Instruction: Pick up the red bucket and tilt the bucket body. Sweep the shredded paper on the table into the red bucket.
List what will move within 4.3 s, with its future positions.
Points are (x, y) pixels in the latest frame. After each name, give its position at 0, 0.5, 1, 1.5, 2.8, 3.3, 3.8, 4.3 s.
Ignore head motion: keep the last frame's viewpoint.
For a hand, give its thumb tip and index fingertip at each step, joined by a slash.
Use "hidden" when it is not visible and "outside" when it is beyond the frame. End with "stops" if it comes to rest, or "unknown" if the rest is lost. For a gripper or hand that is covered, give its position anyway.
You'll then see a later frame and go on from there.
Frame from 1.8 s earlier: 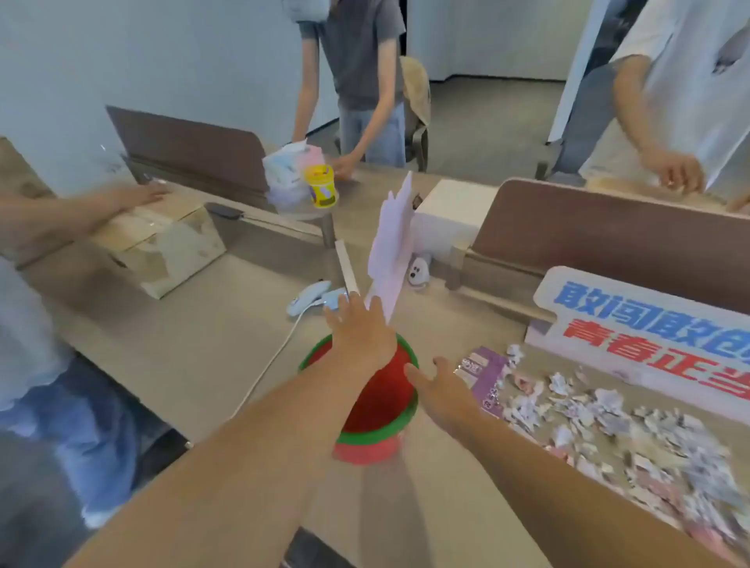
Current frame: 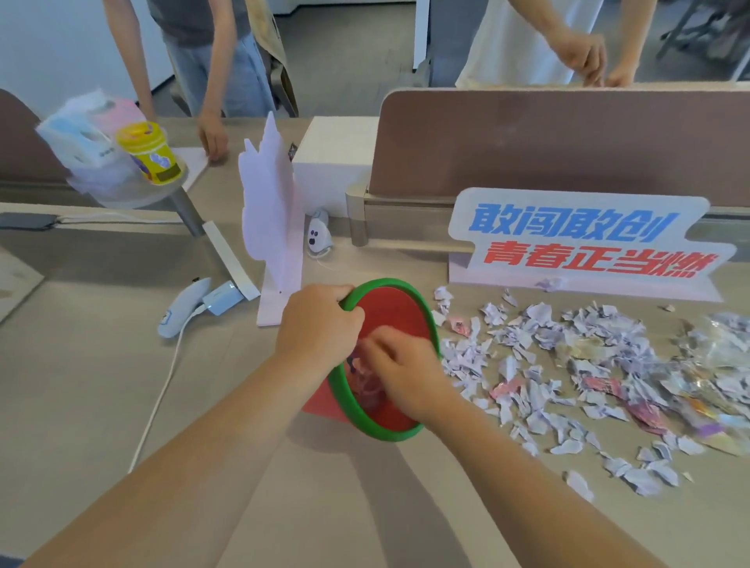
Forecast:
red bucket with green rim: (373, 361) (364, 343) (376, 343) (385, 343) (342, 339) (305, 371) (279, 376) (301, 378)
shredded white paper: (574, 375) (577, 369) (580, 367) (585, 346) (582, 366) (558, 372) (555, 377) (555, 377)
large purple snack packet: (363, 377) (365, 361) (380, 360) hidden (326, 338) (283, 363) hidden hidden
left hand: (349, 307)/(360, 314) (342, 293)/(347, 298) (366, 291)/(367, 297) (372, 289)/(374, 299) (319, 290)/(316, 297) (283, 314)/(295, 319) (255, 321)/(266, 324) (288, 321)/(297, 324)
right hand: (370, 342)/(368, 358) (427, 370)/(437, 337) (457, 364)/(460, 369) (361, 334)/(360, 337) (458, 374)/(473, 396) (377, 296)/(334, 314) (366, 403)/(390, 393) (423, 419)/(418, 426)

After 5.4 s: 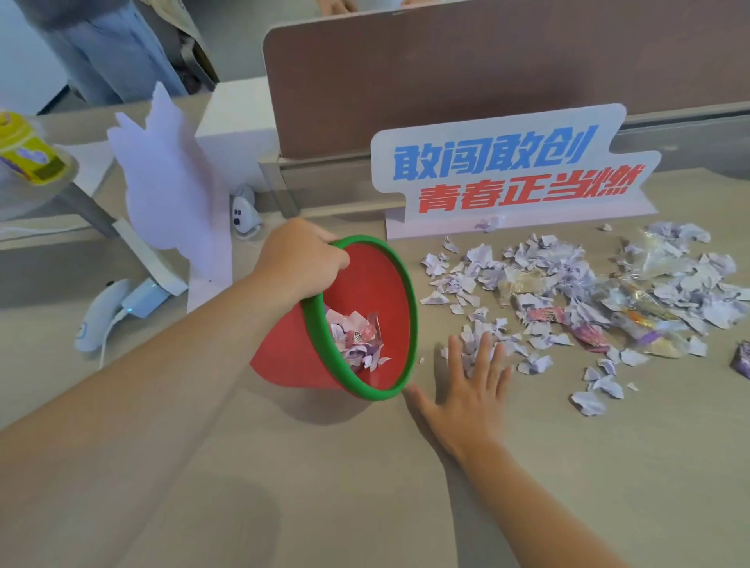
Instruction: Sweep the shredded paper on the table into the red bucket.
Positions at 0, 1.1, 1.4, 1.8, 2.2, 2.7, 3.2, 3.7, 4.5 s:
red bucket with green rim: (342, 321) (328, 315) (328, 317) (326, 318) (329, 321) (328, 320) (328, 313) (327, 282) (327, 275)
shredded white paper: (562, 305) (542, 280) (554, 283) stops
left hand: (337, 263)/(328, 269) (328, 253)/(341, 253) (323, 255)/(337, 253) (323, 258)/(338, 253) (322, 260)/(339, 254) (321, 259)/(337, 256) (321, 252)/(336, 251) (323, 230)/(306, 223) (321, 225)/(302, 211)
right hand: (410, 380)/(456, 332) (342, 278)/(356, 295) (321, 320)/(323, 306) (378, 325)/(351, 305) (416, 368)/(426, 366) (425, 350)/(424, 349) (417, 295)/(411, 298) (408, 296)/(440, 250) (432, 273)/(437, 289)

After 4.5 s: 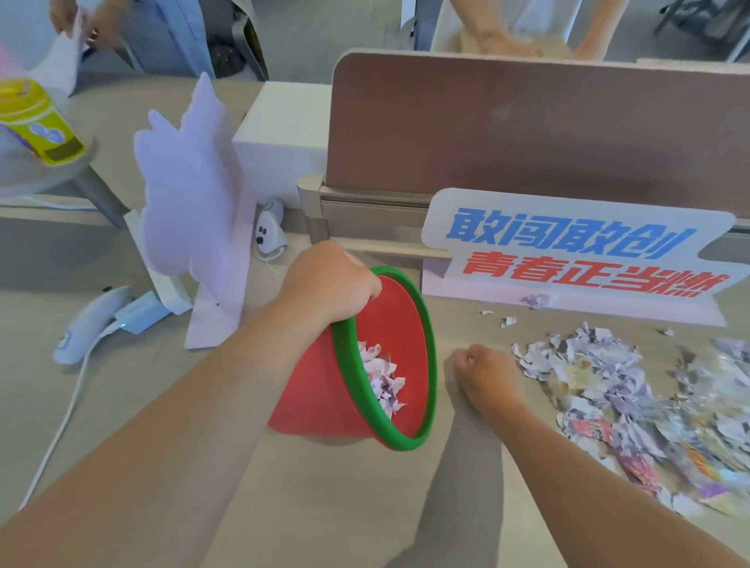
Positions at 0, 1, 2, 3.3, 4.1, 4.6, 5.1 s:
red bucket with green rim: (361, 363) (421, 362) (392, 408) (444, 411) (434, 486) (465, 563) (463, 550)
shredded white paper: (615, 398) (690, 408) (696, 439) outside (749, 462) outside (716, 434)
crumpled pink wrapper: (640, 471) (640, 471) (640, 471) (640, 471) (667, 478) (623, 465) (605, 452)
yellowish clear wrapper: (574, 377) hidden hidden hidden (431, 447) (426, 503) (426, 499)
left hand: (364, 294)/(347, 284) (425, 290)/(412, 289) (439, 346)/(428, 345) (478, 338)/(462, 336) (454, 404)/(435, 406) (462, 454)/(461, 469) (457, 444)/(452, 458)
right hand: (469, 351)/(473, 373) (523, 303)/(506, 314) (516, 472)/(542, 419) (451, 390)/(448, 400) (651, 532)/(662, 500) (550, 535)/(569, 459) (538, 448)/(531, 438)

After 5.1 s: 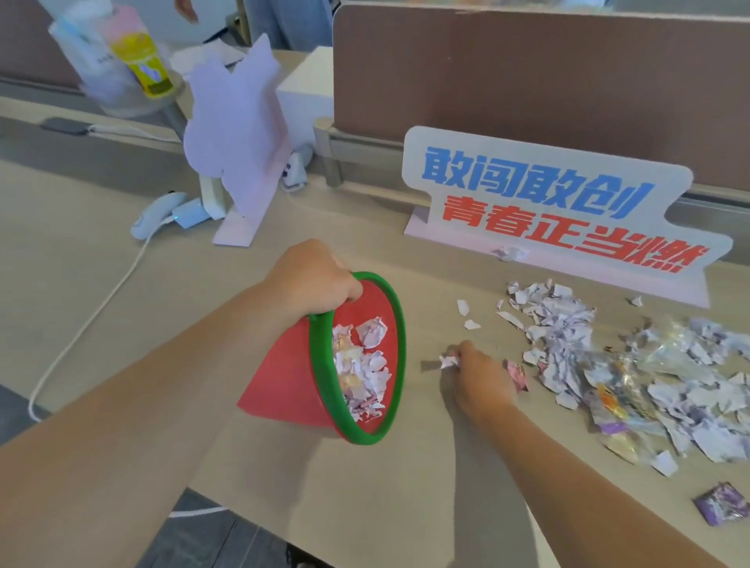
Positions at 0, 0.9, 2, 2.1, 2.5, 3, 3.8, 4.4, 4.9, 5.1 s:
red bucket with green rim: (332, 363) (369, 333) (354, 321) (354, 322) (369, 332) (373, 338) (392, 306) (384, 293) (411, 250) (423, 243)
shredded white paper: (615, 369) (627, 363) (627, 363) (627, 363) (627, 363) (627, 363) (627, 363) (627, 363) (627, 363) (649, 361)
yellowish clear wrapper: (348, 369) (384, 340) hidden hidden (382, 357) (386, 365) hidden hidden hidden hidden
left hand: (351, 298)/(336, 296) (392, 268)/(379, 271) (388, 262)/(377, 260) (391, 266)/(379, 263) (404, 279)/(404, 267) (405, 281)/(404, 277) (343, 270)/(351, 278) (350, 247)/(365, 245) (409, 199)/(422, 198) (417, 188)/(425, 185)
right hand: (457, 359)/(456, 354) (511, 348)/(511, 335) (352, 319)/(373, 301) (386, 309)/(396, 297) (499, 407)/(506, 408) (476, 358)/(472, 363) (494, 370)/(491, 398) (461, 296)/(460, 252) (505, 308)/(543, 296) (501, 271)/(519, 259)

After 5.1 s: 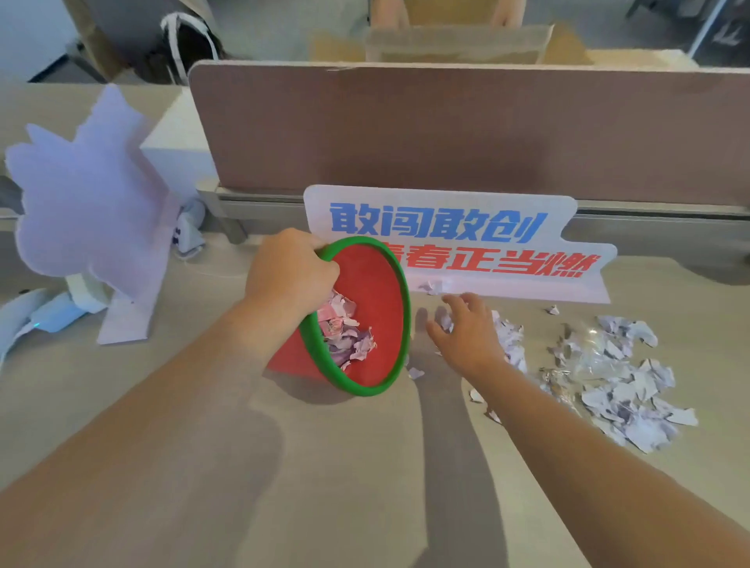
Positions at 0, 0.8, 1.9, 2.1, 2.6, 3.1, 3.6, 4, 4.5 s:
red bucket with green rim: (346, 320) (317, 331) (351, 333) (344, 332) (344, 342) (336, 341) (334, 332) stops
shredded white paper: (574, 375) (559, 372) (563, 370) (566, 371) (597, 383) (594, 385) (601, 376) (591, 383) (602, 383)
left hand: (326, 265)/(334, 255) (300, 275)/(301, 284) (336, 277)/(340, 289) (328, 278)/(338, 287) (333, 285)/(341, 287) (325, 284)/(335, 292) (314, 279)/(324, 288) (329, 281)/(337, 288) (329, 280)/(345, 276)
right hand: (429, 317)/(443, 298) (427, 380)/(424, 382) (432, 339)/(448, 324) (448, 337)/(448, 343) (415, 277)/(401, 288) (484, 323)/(477, 317) (398, 351)/(398, 323) (456, 414)/(458, 372) (413, 384)/(419, 376)

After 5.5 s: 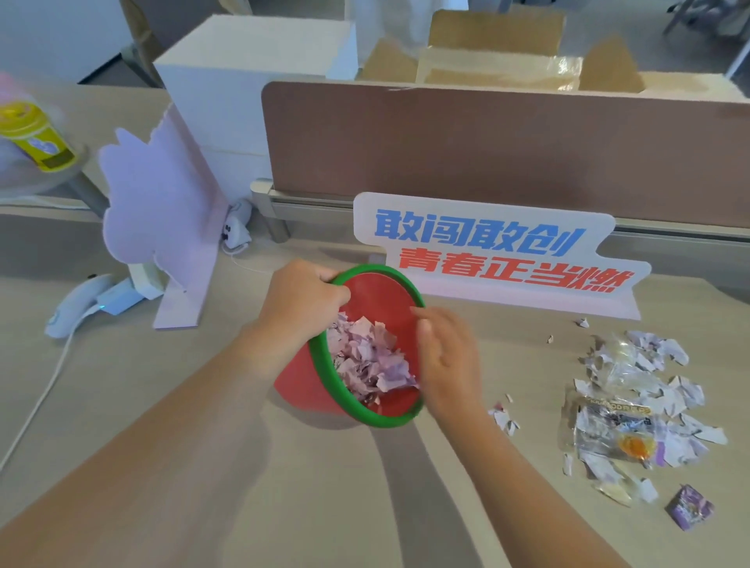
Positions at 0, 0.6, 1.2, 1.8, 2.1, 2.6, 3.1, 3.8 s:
red bucket with green rim: (357, 348) (344, 350) (346, 353) (369, 371) (388, 390) (435, 427) (410, 463) (451, 461)
left hand: (341, 296)/(352, 302) (316, 300)/(326, 308) (333, 301)/(344, 305) (378, 317)/(391, 311) (395, 334)/(410, 327) (444, 365)/(443, 381) (421, 399)/(414, 395) (454, 390)/(438, 398)
right hand: (427, 323)/(411, 313) (430, 374)/(444, 372) (485, 317)/(477, 329) (457, 366)/(445, 363) (490, 417)/(489, 392) (539, 433)/(533, 436) (492, 444)/(493, 439) (483, 430)/(463, 425)

